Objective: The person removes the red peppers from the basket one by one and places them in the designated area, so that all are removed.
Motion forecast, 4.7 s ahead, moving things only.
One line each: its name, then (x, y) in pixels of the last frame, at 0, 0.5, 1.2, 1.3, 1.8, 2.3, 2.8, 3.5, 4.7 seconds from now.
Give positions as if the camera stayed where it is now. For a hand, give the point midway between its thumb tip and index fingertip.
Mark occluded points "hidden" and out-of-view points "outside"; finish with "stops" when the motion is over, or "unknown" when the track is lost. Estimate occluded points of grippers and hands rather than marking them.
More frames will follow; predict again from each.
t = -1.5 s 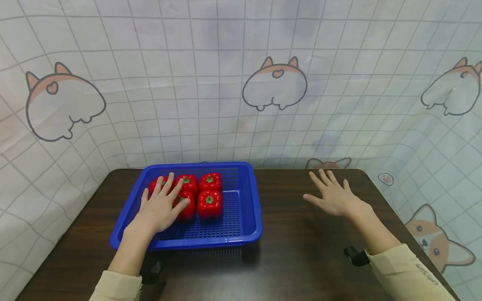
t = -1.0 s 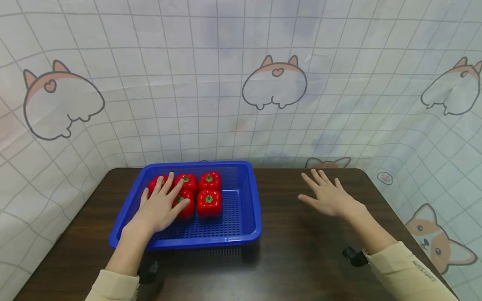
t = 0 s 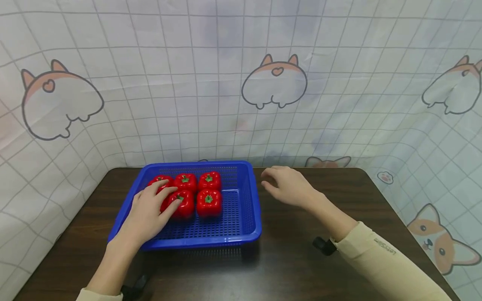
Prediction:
red bell pepper: (209, 203) (209, 203) (209, 203) (209, 203) (209, 203) (207, 205) (207, 206) (210, 207) (238, 192)
left hand: (181, 194) (167, 201) (145, 208) (144, 208) (139, 209) stops
right hand: (261, 180) (241, 182) (216, 188) (214, 189) (205, 198) (204, 203) (204, 204) (207, 205) (233, 189)

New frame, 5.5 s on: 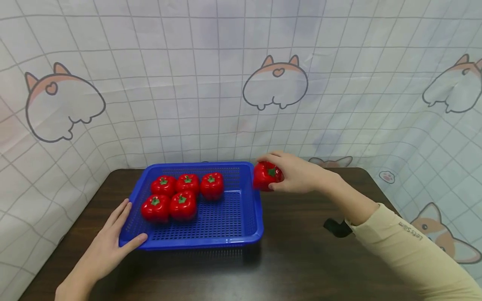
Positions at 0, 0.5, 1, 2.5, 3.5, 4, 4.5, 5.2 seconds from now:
red bell pepper: (267, 176) (276, 177) (277, 181) (269, 187) stops
right hand: (261, 173) (271, 173) (272, 177) (264, 181) (248, 163) (230, 167) (214, 174) (206, 183)

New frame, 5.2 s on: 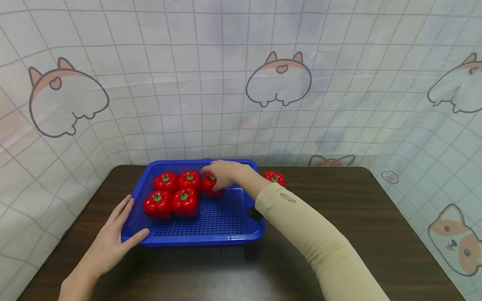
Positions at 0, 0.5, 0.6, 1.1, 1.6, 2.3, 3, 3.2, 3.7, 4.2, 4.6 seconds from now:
red bell pepper: (213, 185) (214, 185) (214, 185) (219, 183) (229, 178) (241, 170) (270, 160) (279, 159) (296, 160) (303, 170) (302, 177)
right hand: (208, 180) (211, 185) (211, 185) (216, 182) (225, 176) (237, 168) (265, 158) (274, 157) (292, 158) (300, 168) (298, 175)

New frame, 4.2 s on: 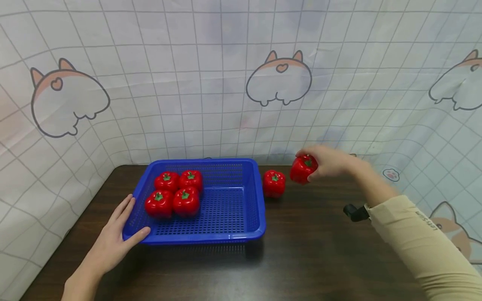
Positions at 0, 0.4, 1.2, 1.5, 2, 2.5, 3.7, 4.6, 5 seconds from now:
red bell pepper: (304, 169) (302, 175) (294, 184) stops
right hand: (300, 167) (298, 174) (291, 180) (291, 180) (284, 169) (262, 164) (208, 184) (185, 201) (187, 207)

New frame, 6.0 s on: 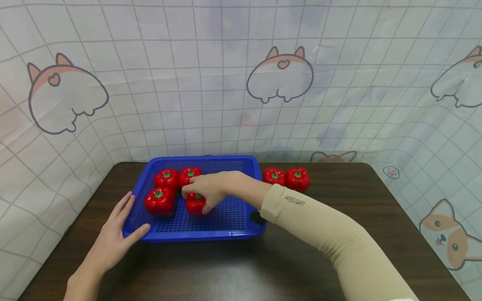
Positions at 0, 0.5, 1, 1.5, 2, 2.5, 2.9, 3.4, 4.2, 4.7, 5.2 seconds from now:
red bell pepper: (197, 202) (209, 198) (224, 192) (242, 187) (263, 178) (289, 168) (308, 167) (326, 167) (326, 180) (322, 184) (322, 185)
right hand: (197, 204) (207, 200) (222, 194) (239, 190) (258, 178) (283, 169) (302, 167) (318, 167) (321, 179) (317, 181) (315, 181)

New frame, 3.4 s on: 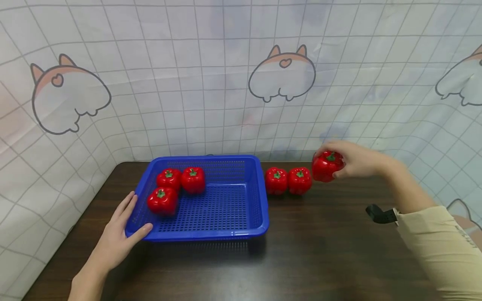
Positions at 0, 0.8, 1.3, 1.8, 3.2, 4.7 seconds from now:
red bell pepper: (328, 166) (328, 179) (325, 184) stops
right hand: (320, 167) (323, 178) (319, 181) (317, 180) (273, 157) (198, 173)

